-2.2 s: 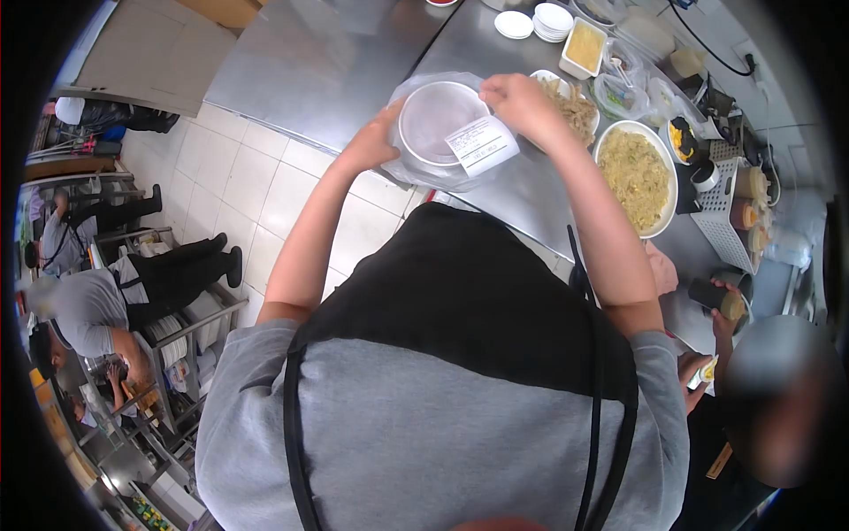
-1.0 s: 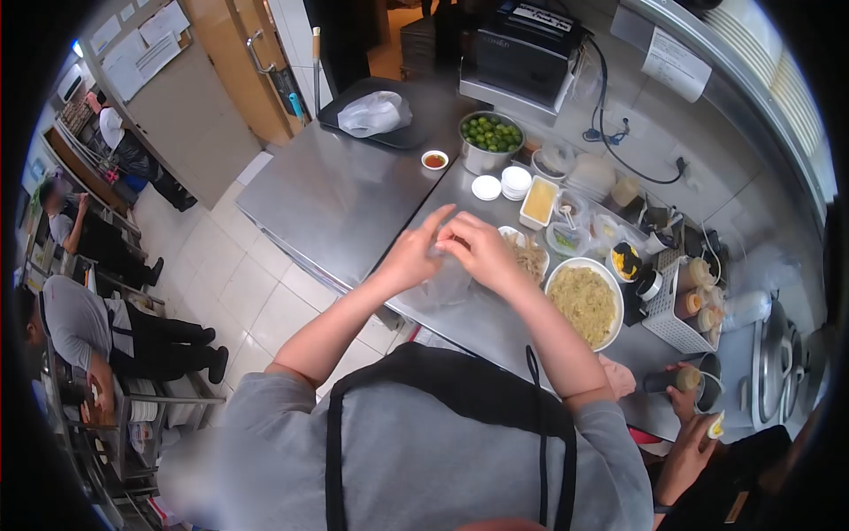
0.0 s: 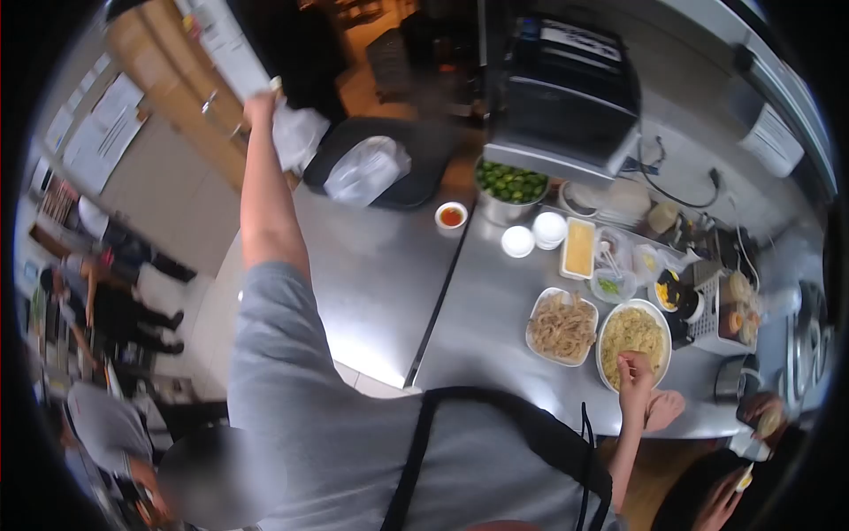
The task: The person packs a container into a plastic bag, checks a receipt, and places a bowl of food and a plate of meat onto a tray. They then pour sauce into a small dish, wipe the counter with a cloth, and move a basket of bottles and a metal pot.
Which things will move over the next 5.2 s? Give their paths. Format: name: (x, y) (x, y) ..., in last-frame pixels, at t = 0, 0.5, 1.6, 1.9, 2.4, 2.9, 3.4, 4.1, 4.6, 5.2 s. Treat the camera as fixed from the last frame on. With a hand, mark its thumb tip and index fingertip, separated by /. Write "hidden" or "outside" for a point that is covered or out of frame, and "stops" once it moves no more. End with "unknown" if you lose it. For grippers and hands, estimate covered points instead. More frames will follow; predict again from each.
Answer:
translucent plastic bag: (297, 135) (324, 158) (320, 165) stops
printed paper receipt: (772, 141) (772, 141) (749, 142) (746, 134) hidden hidden hidden hidden hidden hidden
square white plate of meat: (562, 327) (562, 327) (562, 327) (562, 327) (562, 327) (562, 327) (570, 332) (566, 392) stops
left hand: (275, 86)/(265, 96) (309, 102)/(305, 96) (753, 148)/(757, 127) (755, 138)/(757, 116) (550, 147)/(549, 137) (505, 249)/(506, 245) (534, 336)/(536, 324) (522, 391)/(535, 371) (517, 395)/(529, 375) (513, 390)/(523, 367)
right hand: (623, 356)/(623, 352) (641, 336)/(646, 327) (778, 193)/(782, 175) (778, 186)/(782, 166) (757, 250)/(757, 238) (722, 331)/(722, 323) (689, 343)/(691, 334) (572, 332)/(572, 329) (603, 342)/(607, 340) (628, 412)/(636, 400)

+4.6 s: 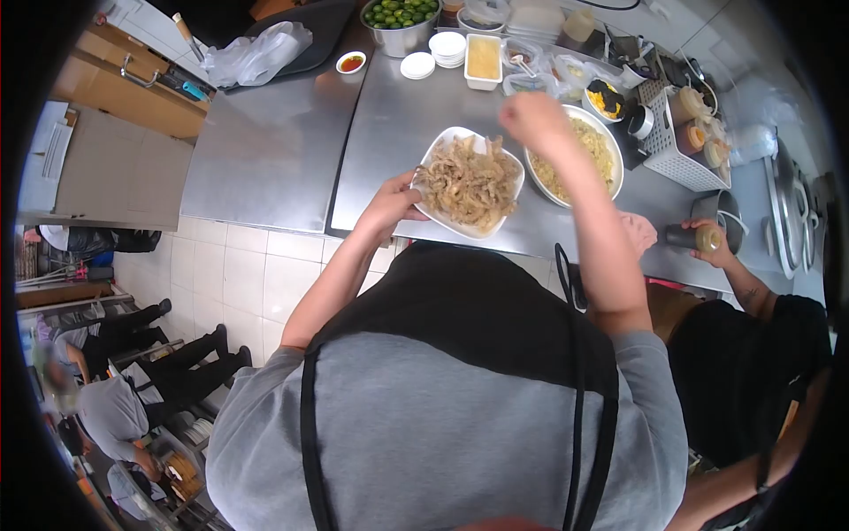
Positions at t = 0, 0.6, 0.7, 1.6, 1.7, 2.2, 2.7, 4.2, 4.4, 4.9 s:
square white plate of meat: (467, 182) (465, 177) (468, 179) (453, 174) (434, 166) (401, 153) (452, 126) (452, 112) stops
large white bowl of fried rice: (578, 157) (578, 157) (578, 157) (578, 157) (578, 157) (578, 157) (578, 157) (587, 200) (611, 210) (609, 206)
pink cloth: (638, 234) (638, 234) (638, 234) (633, 229) (621, 232) (501, 110) (601, 293) (649, 227) (618, 132) (637, 185)
left hand: (420, 193)/(434, 173) (415, 190)/(426, 166) (419, 193)/(430, 170) (407, 192)/(416, 171) (391, 187)/(399, 166) (361, 178)/(368, 159) (418, 140)/(425, 127) (537, 209)/(548, 192) (557, 220)/(571, 202) (544, 213)/(557, 187)
right hand: (507, 114)/(514, 115) (565, 199)/(573, 182) (523, 165)/(536, 152) (624, 221)/(626, 222) (608, 237)/(606, 235) (497, 121)/(501, 110) (614, 287)/(612, 275) (660, 220)/(649, 201) (627, 189)/(605, 165) (643, 194)/(615, 169)

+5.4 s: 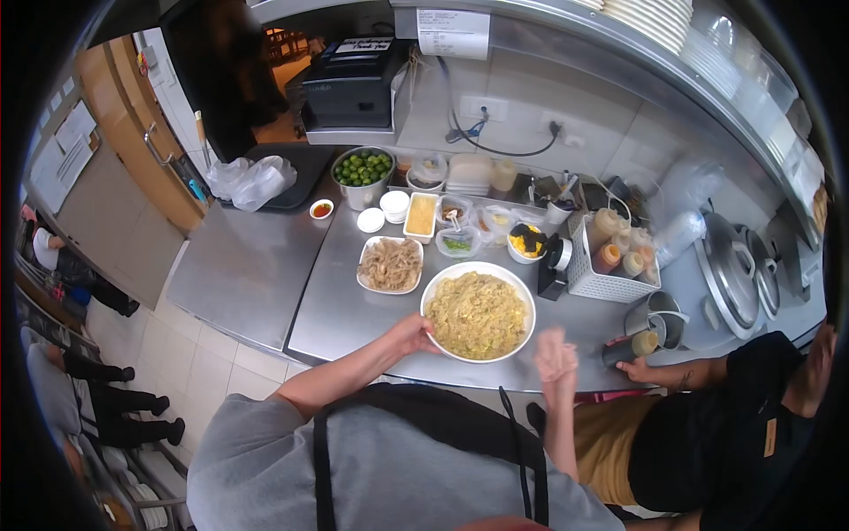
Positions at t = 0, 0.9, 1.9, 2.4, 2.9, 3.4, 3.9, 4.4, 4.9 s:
large white bowl of fried rice: (478, 312) (468, 287) stops
pink cloth: (554, 349) (509, 351) (513, 341) (515, 336) (509, 342) (435, 352) (306, 309) (463, 356) (501, 349)
left hand: (432, 327)/(444, 314) (395, 269)/(399, 263) (419, 44)/(400, 48) (411, 60)/(398, 59) (358, 209)/(358, 206) (244, 253)/(247, 253) (258, 277)/(263, 279) (316, 321)/(319, 321) (359, 361)/(360, 359)
right hand: (570, 346)/(561, 333) (507, 364)/(503, 345) unknown

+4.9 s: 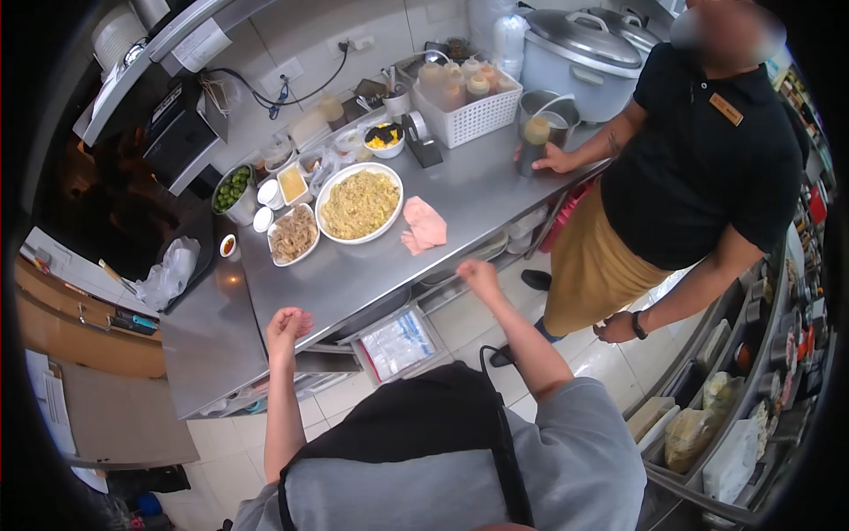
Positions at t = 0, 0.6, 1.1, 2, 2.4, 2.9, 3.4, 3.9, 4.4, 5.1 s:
pink cloth: (423, 224) (423, 224) (423, 224) (423, 224) (423, 224) (423, 224) (423, 224) (423, 224) (436, 213) (467, 214)
brown-handled serving spoon: hidden hidden hidden hidden hidden (526, 246) (437, 172) (374, 165) stops
left hand: (298, 307)/(301, 307) (301, 314)/(301, 316) (263, 319)/(264, 321) (273, 311)/(274, 313) (276, 305)/(278, 307) (276, 321)/(278, 322) (259, 284)/(263, 285) (267, 229)/(271, 230) (321, 241)/(325, 244) (352, 233)/(357, 232)
right hand: (458, 266)/(462, 266) (532, 233)/(530, 229) (519, 223)/(510, 223) (493, 239)/(483, 237) (489, 238)/(482, 238) (536, 247)/(535, 250) (439, 159)/(446, 161) (364, 154)/(376, 148) (441, 190)/(444, 188) (457, 210)/(453, 196)

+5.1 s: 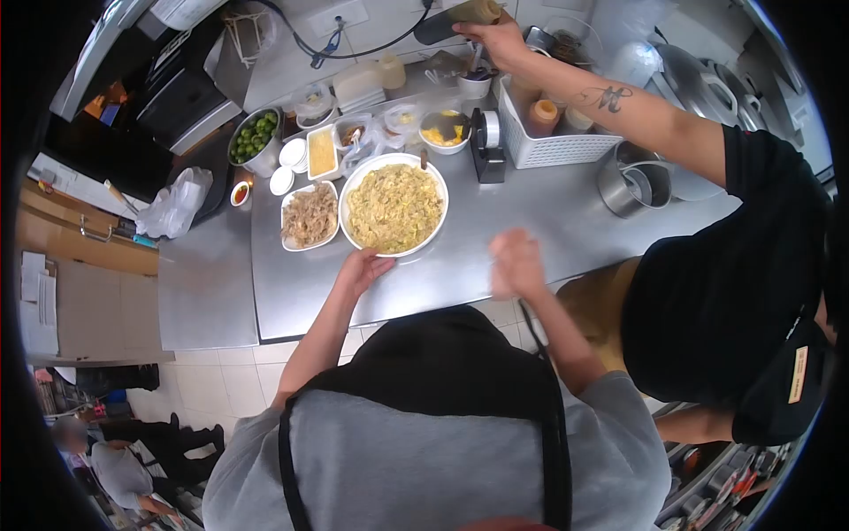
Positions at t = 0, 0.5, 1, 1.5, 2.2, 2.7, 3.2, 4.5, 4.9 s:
pink cloth: (508, 259) (496, 224) (558, 218) (505, 174) (473, 119) (552, 236) (569, 199) (297, 299) (487, 279)
black tape dispenser: (488, 143) (488, 143) (488, 141) (483, 211) (481, 220) (492, 171) (485, 116) stops
left hand: (375, 244)/(381, 239) (377, 245)/(387, 243) (488, 170)/(484, 152) (476, 249)/(477, 234) (468, 261)/(471, 241) (487, 205)/(485, 191) (487, 141)/(478, 127) (273, 316)/(279, 310) (302, 301)/(306, 297)
right hand: (499, 258)/(501, 238) (497, 233)/(497, 225) (552, 226)/(558, 210) (504, 188)/(500, 171) (471, 134)/(469, 120) (562, 234)/(559, 228) (562, 186)/(576, 172) (296, 330)/(286, 308) (479, 301)/(474, 279)

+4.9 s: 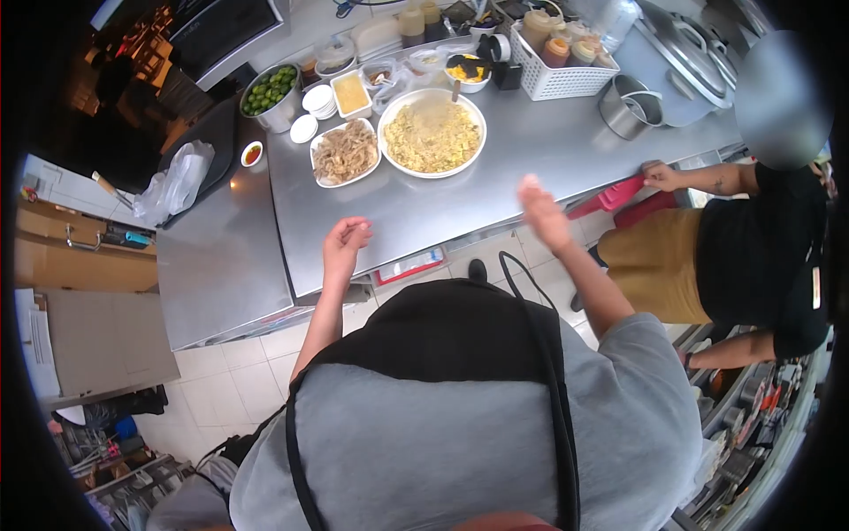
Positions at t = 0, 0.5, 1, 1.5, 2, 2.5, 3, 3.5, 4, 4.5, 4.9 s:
pink cloth: (531, 191) (591, 160) (551, 124) (519, 145) (520, 146) (520, 148) (520, 150) (520, 150) (520, 150) (566, 143) (378, 202)
white plate with bamboo steamer of food: hidden hidden hidden hidden (171, 361) (171, 361) (171, 361) (171, 361) (171, 325) (176, 327) (192, 315)
left hand: (362, 222)/(364, 218) (373, 184)/(375, 181) (350, 157)/(350, 154) outside outside outside (251, 128)/(247, 127) (242, 313)/(241, 310) (214, 329)/(213, 327) (223, 328)/(224, 337) (232, 338)/(231, 339)
right hand: (529, 210)/(524, 187) (586, 148)/(588, 150) (566, 108)/(566, 105) (526, 138)/(529, 132) (530, 139)/(530, 133) (527, 141)/(528, 137) (529, 143)/(529, 138) (529, 143)/(528, 137) (526, 137)/(528, 131) (556, 143)/(562, 130) (388, 233)/(369, 218)

